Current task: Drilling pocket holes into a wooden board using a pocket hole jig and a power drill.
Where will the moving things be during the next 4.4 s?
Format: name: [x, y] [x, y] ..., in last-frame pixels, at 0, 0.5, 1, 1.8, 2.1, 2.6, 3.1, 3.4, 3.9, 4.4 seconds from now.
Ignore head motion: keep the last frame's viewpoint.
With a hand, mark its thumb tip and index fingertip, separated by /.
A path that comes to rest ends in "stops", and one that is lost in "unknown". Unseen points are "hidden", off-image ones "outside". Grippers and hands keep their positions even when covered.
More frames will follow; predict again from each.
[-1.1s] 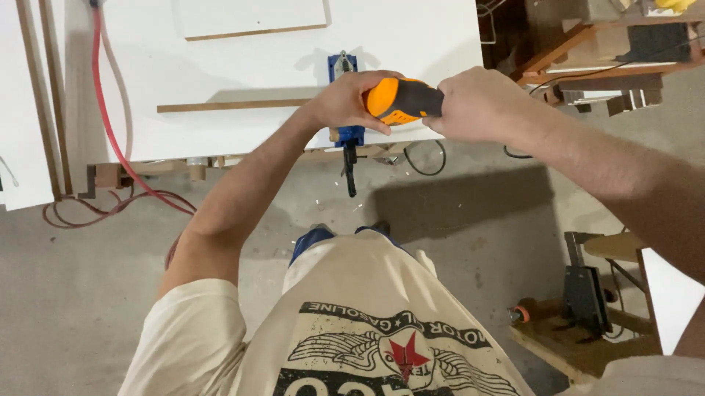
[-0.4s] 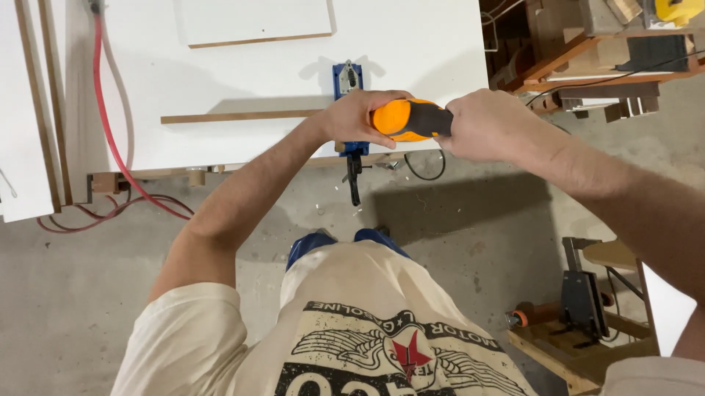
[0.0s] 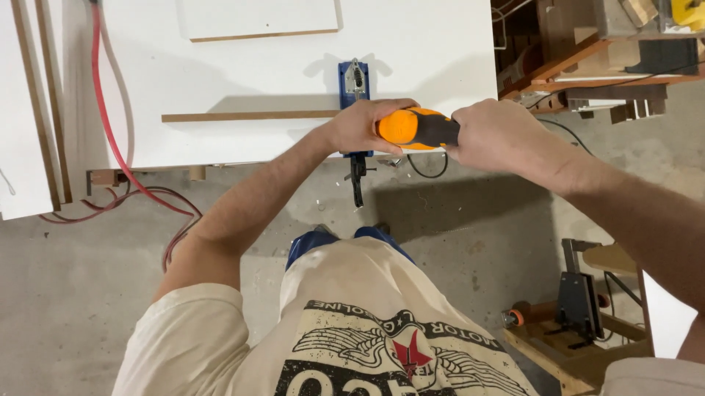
orange power drill: [416, 129] [421, 126] [505, 156] [472, 8] outside outside outside stops
white laminated board with brown edge: [275, 114] [275, 114] [275, 114] [275, 114] [275, 114] [275, 114] [281, 114] [280, 115] [248, 117] [250, 244]
pocket hole jig's toggle clamp lever: [355, 77] [355, 77] [355, 77] [355, 77] [355, 77] [355, 77] [355, 73] [355, 68] [354, 61] [354, 61]
left hand: [404, 154]/[420, 105] [406, 155]/[423, 106] [494, 131]/[545, 139] [359, 155]/[356, 150] [359, 158]/[351, 156] [343, 142]/[338, 138] [287, 130]/[284, 110] [287, 124]/[288, 121] [260, 125]/[245, 118] [232, 226]/[258, 250]
right hand: [448, 151]/[465, 142] [455, 144]/[477, 143] [502, 200]/[517, 124] [465, 29]/[484, 8] [438, 6]/outside [438, 2]/outside [346, 98]/[345, 64] [343, 60]/[359, 72] [418, 28]/[387, 45] [292, 109]/[275, 126]

